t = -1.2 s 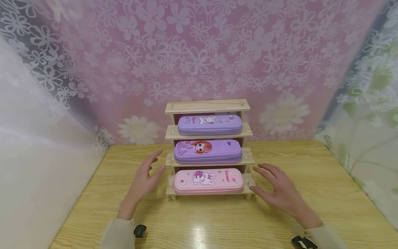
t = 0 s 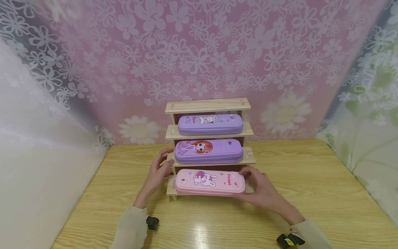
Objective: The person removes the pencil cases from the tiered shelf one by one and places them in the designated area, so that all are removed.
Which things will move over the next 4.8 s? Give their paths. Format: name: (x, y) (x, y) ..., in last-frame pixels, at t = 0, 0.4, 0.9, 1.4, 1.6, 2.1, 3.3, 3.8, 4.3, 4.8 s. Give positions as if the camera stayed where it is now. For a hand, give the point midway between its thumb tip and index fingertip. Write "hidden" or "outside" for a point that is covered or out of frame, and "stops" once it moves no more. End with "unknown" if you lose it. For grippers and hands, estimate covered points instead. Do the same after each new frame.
pink bunny pencil case: (210, 182) (216, 185) (235, 183) (254, 181) (264, 180) (289, 180) (283, 159) (272, 163) stops
right hand: (240, 185) (244, 186) (263, 182) (284, 177) (294, 177) (323, 178) (303, 168) (287, 177) (288, 174) (271, 159)

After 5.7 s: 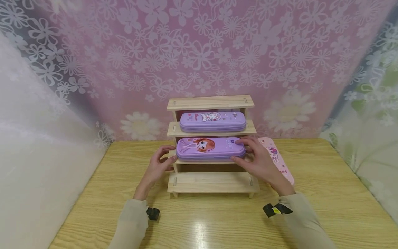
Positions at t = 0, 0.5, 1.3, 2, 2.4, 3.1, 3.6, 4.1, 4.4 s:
purple pencil case with cartoon girl: (211, 149) (215, 152) (236, 155) (258, 160) (274, 160) (308, 155) (312, 157) (304, 157) (301, 158)
right hand: (238, 150) (241, 154) (260, 158) (283, 165) (301, 166) (331, 163) (328, 164) (316, 169) (312, 173)

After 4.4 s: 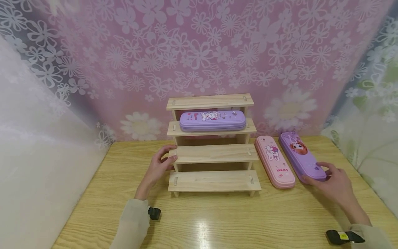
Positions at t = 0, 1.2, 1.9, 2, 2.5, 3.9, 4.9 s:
lavender bunny pencil case: (213, 120) (213, 120) (213, 120) (213, 120) (212, 121) (219, 128) (268, 134)
right hand: (314, 171) (271, 136) (247, 124) (245, 123) (241, 122) (243, 134) (292, 147)

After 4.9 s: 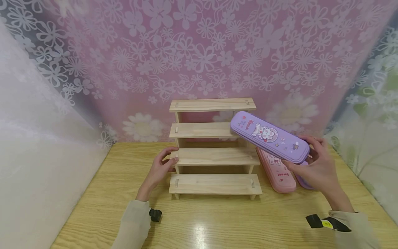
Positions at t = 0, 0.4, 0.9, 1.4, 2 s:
lavender bunny pencil case: (269, 138) (299, 137) (320, 147) (335, 157) (332, 162)
right hand: (294, 151) (321, 155) (338, 162) (352, 169) (350, 176)

